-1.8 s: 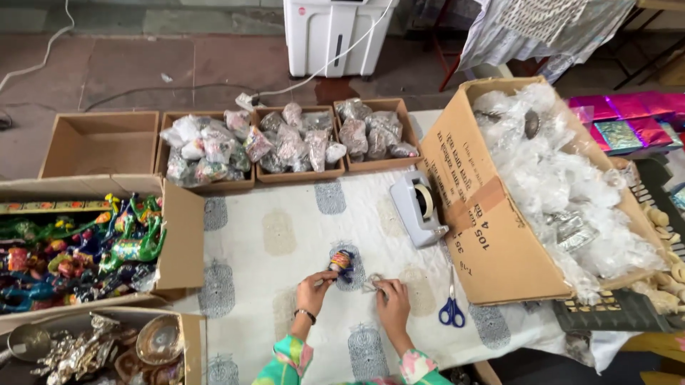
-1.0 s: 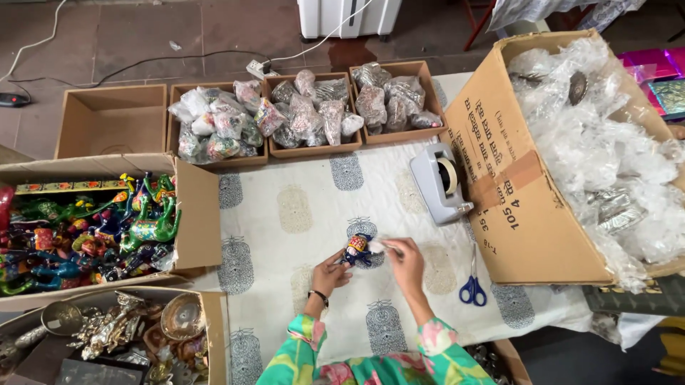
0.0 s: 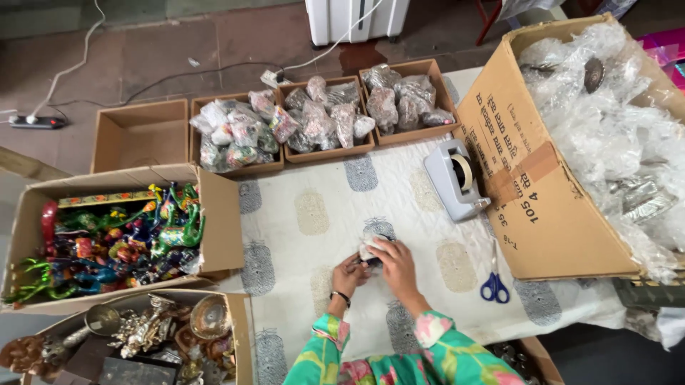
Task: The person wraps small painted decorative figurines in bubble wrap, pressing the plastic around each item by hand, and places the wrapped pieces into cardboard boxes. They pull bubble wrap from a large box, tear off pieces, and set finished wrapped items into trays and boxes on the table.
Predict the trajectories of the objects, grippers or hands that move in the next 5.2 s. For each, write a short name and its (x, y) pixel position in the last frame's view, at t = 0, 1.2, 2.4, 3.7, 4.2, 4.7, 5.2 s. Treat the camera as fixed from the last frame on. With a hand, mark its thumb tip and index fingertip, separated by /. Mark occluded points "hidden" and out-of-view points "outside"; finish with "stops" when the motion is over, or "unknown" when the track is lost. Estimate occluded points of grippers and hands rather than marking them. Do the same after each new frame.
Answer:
small white wiping cloth: (371, 245) (373, 250) (377, 240) (367, 251) (365, 253) (369, 251) (386, 242)
left hand: (365, 264)/(360, 253) (361, 260)/(361, 257) (357, 257)/(367, 260) (354, 257)/(364, 264) (352, 256)/(362, 261) (351, 254)/(362, 260) (365, 264)/(367, 260)
right hand: (384, 260)/(369, 245) (386, 257)/(372, 247) (377, 257)/(381, 232) (363, 268)/(368, 240) (370, 272)/(362, 256) (374, 264)/(371, 250) (390, 248)/(390, 237)

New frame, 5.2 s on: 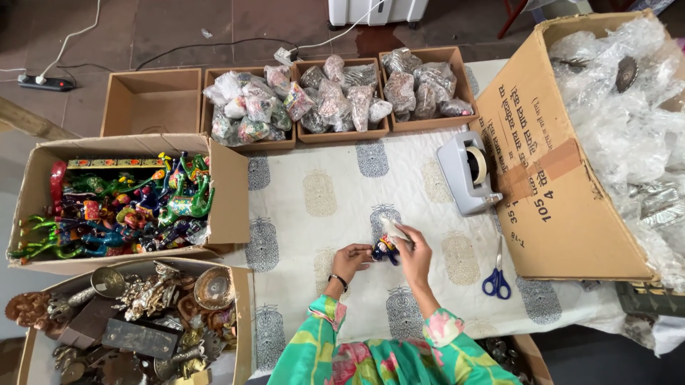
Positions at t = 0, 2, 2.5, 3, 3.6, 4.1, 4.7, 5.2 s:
small white wiping cloth: (393, 230) (420, 250) (415, 250) (415, 252) (419, 252) (418, 251) (387, 231) (398, 225)
right hand: (396, 237)/(397, 226) (432, 249)/(432, 244) (426, 250)/(427, 245) (426, 250)/(428, 246) (430, 248)/(431, 244) (429, 250)/(429, 246) (392, 237)/(385, 225) (405, 233)/(400, 221)

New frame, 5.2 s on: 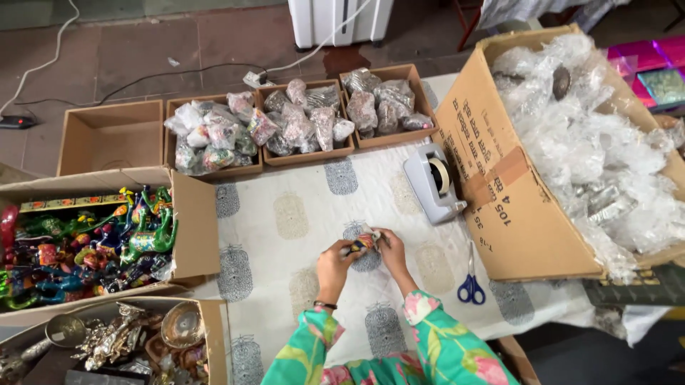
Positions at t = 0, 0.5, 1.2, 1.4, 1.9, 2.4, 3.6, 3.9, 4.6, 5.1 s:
blue painted elephant figurine: (359, 245) (355, 261) (360, 254) (360, 256) (362, 257) (357, 269) (364, 271) (369, 266) (364, 248) (355, 259)
small white wiping cloth: (371, 233) (358, 250) (363, 265) (374, 255) (387, 256) (357, 265) (375, 263) (393, 245) (373, 249) (367, 256)
left hand: (358, 253)/(351, 244) (346, 261)/(345, 256) (346, 258)/(346, 255) (337, 252)/(346, 253) (351, 266)/(352, 256) (343, 261)/(348, 257) (351, 267)/(351, 263) (349, 266)/(347, 264) (337, 256)/(342, 254) (345, 262)/(347, 258)
right hand: (379, 240)/(373, 229) (362, 270)/(363, 245) (363, 279)/(367, 261) (365, 268)/(373, 254) (380, 259)/(388, 260) (372, 278)/(360, 250) (382, 267)/(376, 252) (391, 250)/(391, 235) (361, 256)/(369, 246) (348, 262)/(366, 265)

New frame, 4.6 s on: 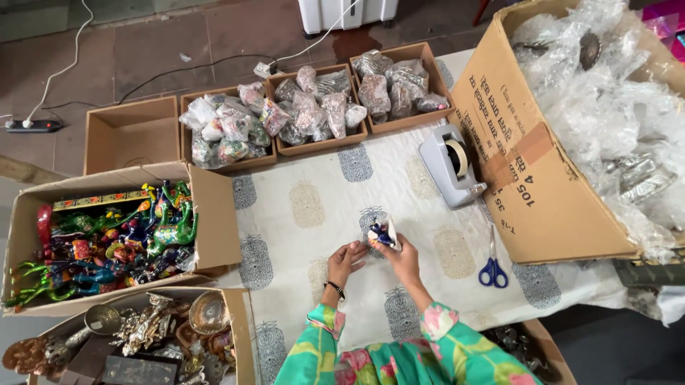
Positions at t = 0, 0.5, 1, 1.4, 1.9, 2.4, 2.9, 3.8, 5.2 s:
blue painted elephant figurine: (381, 234) (373, 245) (374, 248) (379, 252) (375, 246) (375, 244) stops
small white wiping cloth: (390, 235) (384, 243) (398, 227) (390, 246) (402, 271) (473, 212) stops
left hand: (353, 243)/(359, 241) (362, 248)/(364, 245) (369, 247)/(362, 246) (378, 247)/(365, 247) (368, 243)/(359, 245) (364, 243)/(357, 244) stops
right hand: (378, 243)/(386, 233) (365, 249)/(383, 252) (407, 234)/(409, 229) (394, 256)/(399, 249) (405, 287)/(410, 272) (469, 227)/(482, 217) (475, 227)/(484, 210) outside (682, 124)/outside

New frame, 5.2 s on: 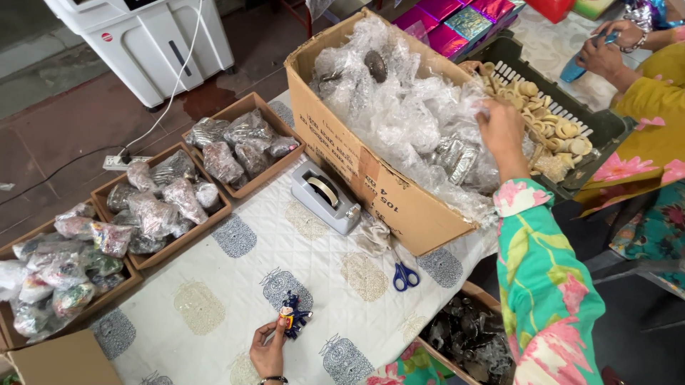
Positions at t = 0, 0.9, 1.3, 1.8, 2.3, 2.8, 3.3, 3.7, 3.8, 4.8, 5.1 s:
clear bubble wrap piece: (471, 107) (458, 111) (459, 116) (459, 124) (420, 150) (443, 104) (437, 112) (437, 112) (437, 112) hidden hidden
right hand: (476, 116)/(478, 103) (475, 110)/(473, 101) (488, 103)/(486, 96) (462, 116)/(474, 114) (402, 169)/(401, 152) (456, 128)/(456, 124) (440, 148)/(438, 142) (465, 211)/(457, 193) (466, 223)/(458, 212) (439, 217)/(436, 209) (455, 202)/(448, 198)

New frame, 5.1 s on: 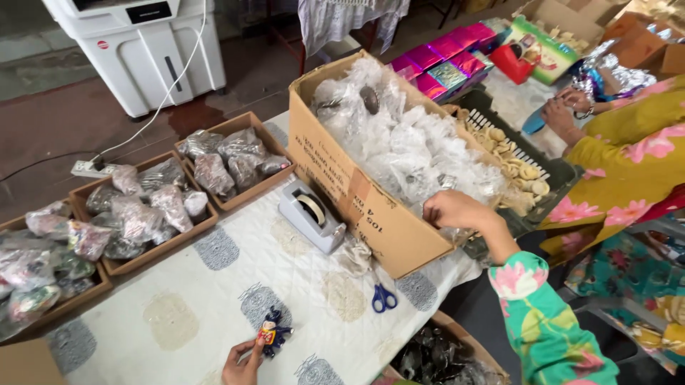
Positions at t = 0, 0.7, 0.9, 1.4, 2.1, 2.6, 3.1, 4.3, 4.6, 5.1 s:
crumpled bubble wrap bunch: (444, 144) (441, 142) (446, 139) (443, 144) (460, 117) (429, 144) (415, 141) (404, 136) (399, 139) (396, 143)
left hand: (261, 338)/(255, 340) (265, 339)/(254, 344) (267, 336)/(258, 340) (263, 334)/(253, 341) (259, 338)/(250, 343) (259, 339)/(250, 342) (259, 337)/(253, 339) (259, 340)/(253, 340) (231, 331)/(214, 335) (390, 174)/(377, 131)
right hand: (439, 221)/(432, 217) (455, 167)/(460, 161) (463, 154)/(466, 149) (455, 162)/(463, 152) (464, 139)/(474, 131) (432, 161)/(432, 154) (423, 159)/(401, 140) (404, 126)/(422, 120) (402, 121)/(408, 120) (397, 131)/(394, 119)

